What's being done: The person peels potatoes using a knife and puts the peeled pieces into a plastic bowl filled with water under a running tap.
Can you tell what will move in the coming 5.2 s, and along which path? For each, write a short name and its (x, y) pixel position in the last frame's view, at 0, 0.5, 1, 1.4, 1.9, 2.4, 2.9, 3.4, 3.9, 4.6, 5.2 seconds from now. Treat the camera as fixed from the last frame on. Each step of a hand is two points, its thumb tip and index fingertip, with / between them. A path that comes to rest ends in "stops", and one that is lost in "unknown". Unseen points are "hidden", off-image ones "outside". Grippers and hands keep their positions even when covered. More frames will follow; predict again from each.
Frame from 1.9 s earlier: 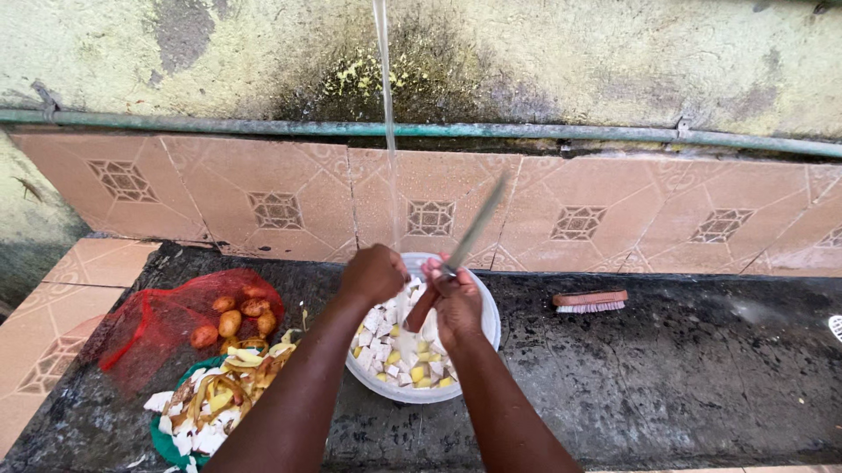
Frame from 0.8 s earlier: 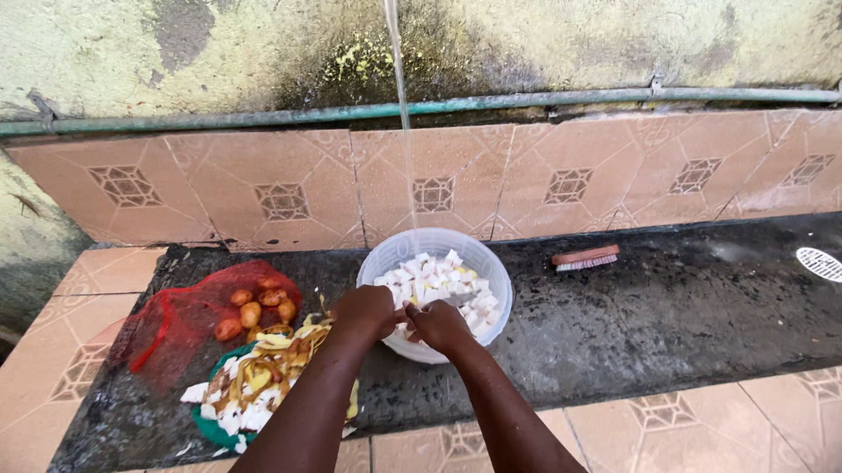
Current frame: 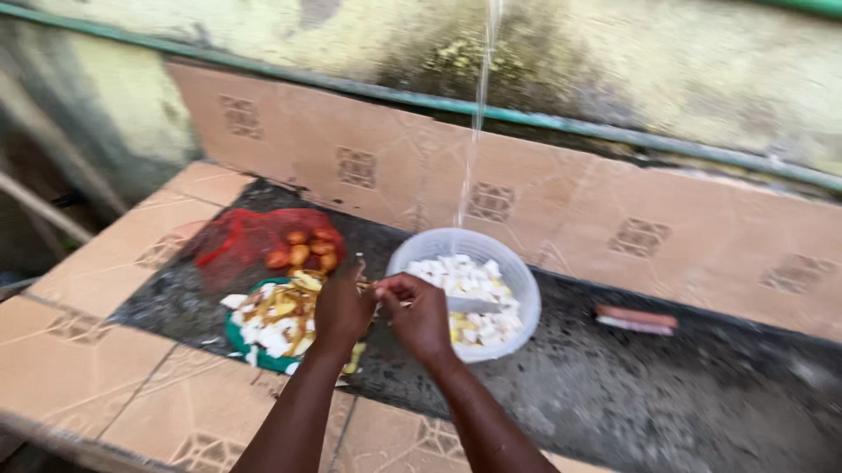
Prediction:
pile of vegetable peels: (283, 315) (320, 344) (331, 344) (317, 342) (297, 327) (305, 330) (309, 324) (308, 326) (289, 324) (316, 336) (309, 335)
left hand: (375, 288)/(361, 267) (288, 287)/(293, 281) (341, 283)/(346, 283) (320, 290)/(325, 290) (308, 279)/(305, 287) (359, 296)/(349, 296) (335, 353)/(360, 327) (299, 319)/(299, 305) (317, 306)/(328, 299) (336, 301)/(342, 289) (339, 306)/(338, 299)
right hand: (379, 292)/(378, 289) (326, 314)/(326, 298) (373, 301)/(378, 294) (350, 302)/(351, 307) (298, 294)/(303, 295) (365, 310)/(362, 302) (376, 337)/(387, 315) (350, 331)/(365, 319) (334, 317)/(334, 319) (347, 319)/(357, 303) (343, 320)/(355, 313)

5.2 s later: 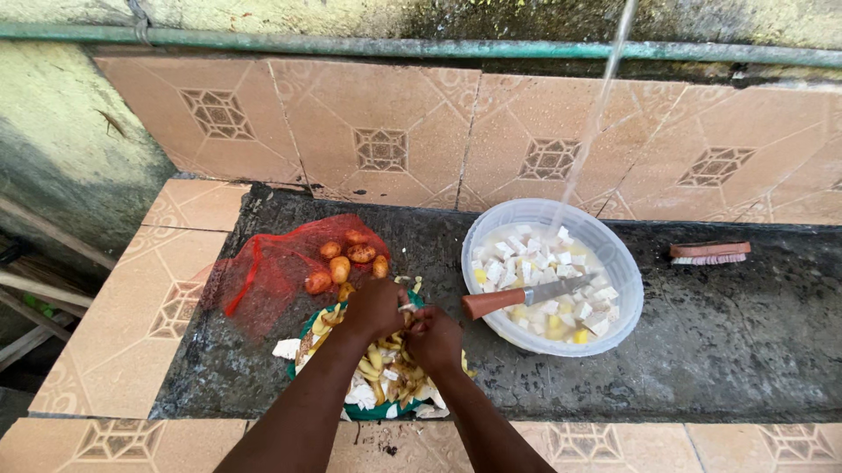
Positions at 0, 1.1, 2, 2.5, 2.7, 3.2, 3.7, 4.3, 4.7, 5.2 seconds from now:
green plastic bag: (371, 365) (407, 337) (401, 329) (407, 338) (408, 342) (416, 351) (414, 341) (413, 337) (396, 337) (407, 346)
pile of vegetable peels: (379, 361) (355, 376) (353, 382) (348, 382) (345, 376) (361, 384) (371, 370) (366, 376) (348, 375) (362, 388)
left hand: (406, 321)/(403, 313) (376, 313)/(380, 310) (405, 358)/(405, 345) (396, 371)/(396, 355) (403, 374)/(406, 372) (413, 377)/(405, 362) (382, 320)/(388, 311) (387, 333)/(378, 314) (404, 355)/(408, 361) (391, 363)/(402, 351)
right hand: (409, 332)/(418, 320) (373, 372)/(379, 331) (423, 334)/(421, 337) (423, 331)/(423, 340) (411, 331)/(411, 335) (414, 316)/(417, 329) (411, 321)/(417, 323) (420, 314)/(423, 321) (401, 312)/(403, 314) (408, 330)/(414, 318)

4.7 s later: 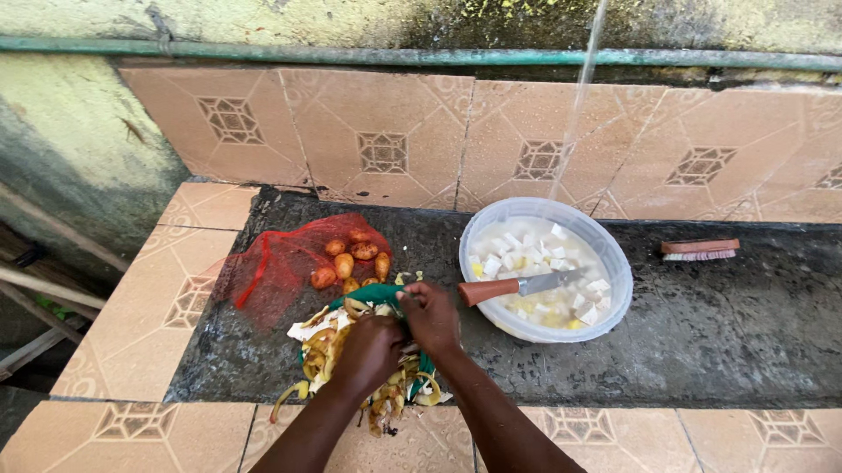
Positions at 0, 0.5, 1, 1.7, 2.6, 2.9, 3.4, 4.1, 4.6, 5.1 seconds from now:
green plastic bag: (397, 315) (408, 326) (407, 332) (406, 337) (411, 337) (414, 341) (413, 338) (415, 352) (420, 355) (414, 342)
pile of vegetable peels: (353, 355) (367, 367) (357, 367) (351, 355) (362, 356) (346, 360) (351, 367) (344, 354) (344, 352) (340, 359)
left hand: (406, 336)/(408, 342) (393, 345)/(404, 334) (383, 384)/(389, 348) (399, 327)/(391, 323) (381, 368)/(380, 363) (407, 351)/(409, 348) (390, 370)/(393, 361) (388, 422)/(388, 403) (393, 377)/(391, 374) (425, 390)/(433, 385)
right hand: (402, 297)/(404, 299) (409, 313)/(414, 303) (435, 341)/(445, 326) (417, 319)/(418, 319) (429, 328)/(431, 333) (426, 327)/(427, 330) (415, 345)/(426, 343) (417, 368)/(423, 357) (417, 374)/(428, 357) (432, 339)/(433, 334)

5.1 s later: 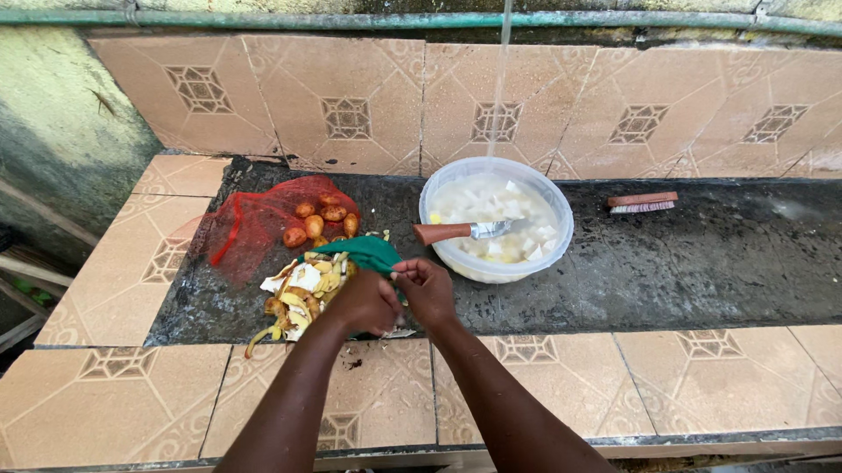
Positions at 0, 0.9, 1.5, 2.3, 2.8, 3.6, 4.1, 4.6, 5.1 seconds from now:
green plastic bag: (368, 258) (375, 255) (383, 262) (385, 262) (385, 262) (358, 269) (370, 285) (376, 281) (357, 253)
left hand: (386, 315)/(394, 311) (393, 309)/(392, 308) (392, 334)/(395, 328) (397, 307)/(396, 297) (339, 244)/(338, 244) (330, 271)/(326, 273) (353, 265)/(346, 262) (353, 238)/(352, 244) (378, 306)/(380, 301)
right hand: (393, 274)/(395, 270) (405, 307)/(404, 289) (414, 330)/(411, 318) (412, 303)/(411, 303) (337, 277)/(339, 263) (372, 254)/(377, 255) (369, 230)/(372, 235) (371, 229)/(371, 230) (362, 228)/(361, 228)

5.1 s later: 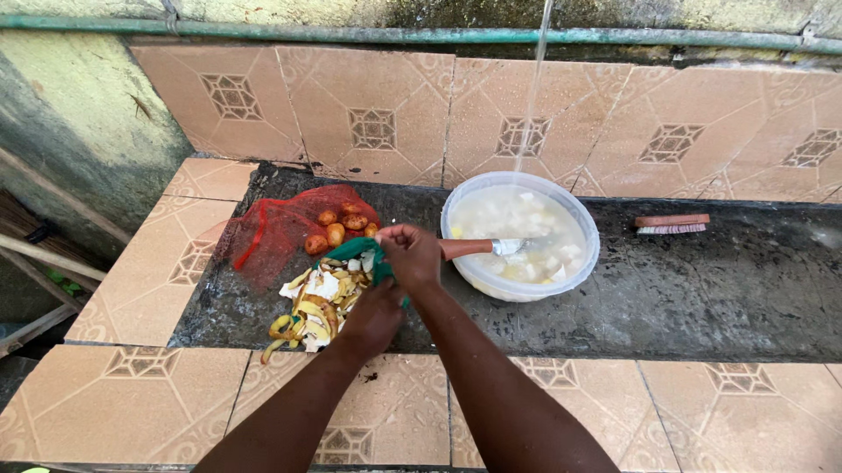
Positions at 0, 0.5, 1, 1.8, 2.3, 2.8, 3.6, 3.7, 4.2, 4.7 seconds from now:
green plastic bag: (375, 263) (382, 269) (375, 269) (374, 268) (373, 268) (379, 280) stops
left hand: (393, 316)/(395, 311) (390, 305)/(396, 304) (378, 319)/(376, 323) (387, 330)/(359, 341) (364, 319)/(365, 338) (331, 336)/(330, 342) (339, 354)/(325, 348) (334, 351)/(325, 346) (336, 355)/(328, 346) (326, 333)/(331, 336)
right hand: (380, 237)/(379, 237) (396, 307)/(402, 299) (386, 301)/(379, 297) (378, 293)/(372, 291) (375, 293)/(371, 295) (352, 334)/(365, 340) (353, 358)/(356, 354) (355, 357)/(357, 354) (360, 351)/(358, 352) (349, 316)/(348, 319)

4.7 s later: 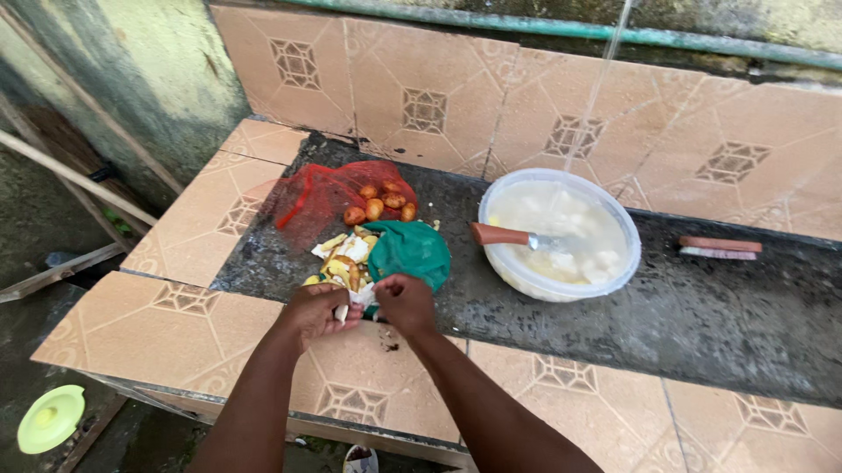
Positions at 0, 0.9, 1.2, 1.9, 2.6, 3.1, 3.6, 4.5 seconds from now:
green plastic bag: (409, 258) (409, 258) (408, 252) (402, 275) (400, 271) (407, 255) (408, 265) (403, 264)
left hand: (353, 300)/(357, 304) (341, 252)/(344, 248) (341, 226)/(342, 232) (379, 234)/(383, 236) (377, 245)/(384, 243) (381, 272)/(383, 273) (385, 333)/(379, 334) (380, 325)/(373, 328)
right hand: (377, 287)/(375, 290) (354, 254)/(370, 245) (382, 252)/(389, 242) (407, 215)/(411, 220) (400, 232)/(406, 236) (398, 267)/(407, 254) (413, 321)/(407, 302) (444, 339)/(445, 330)

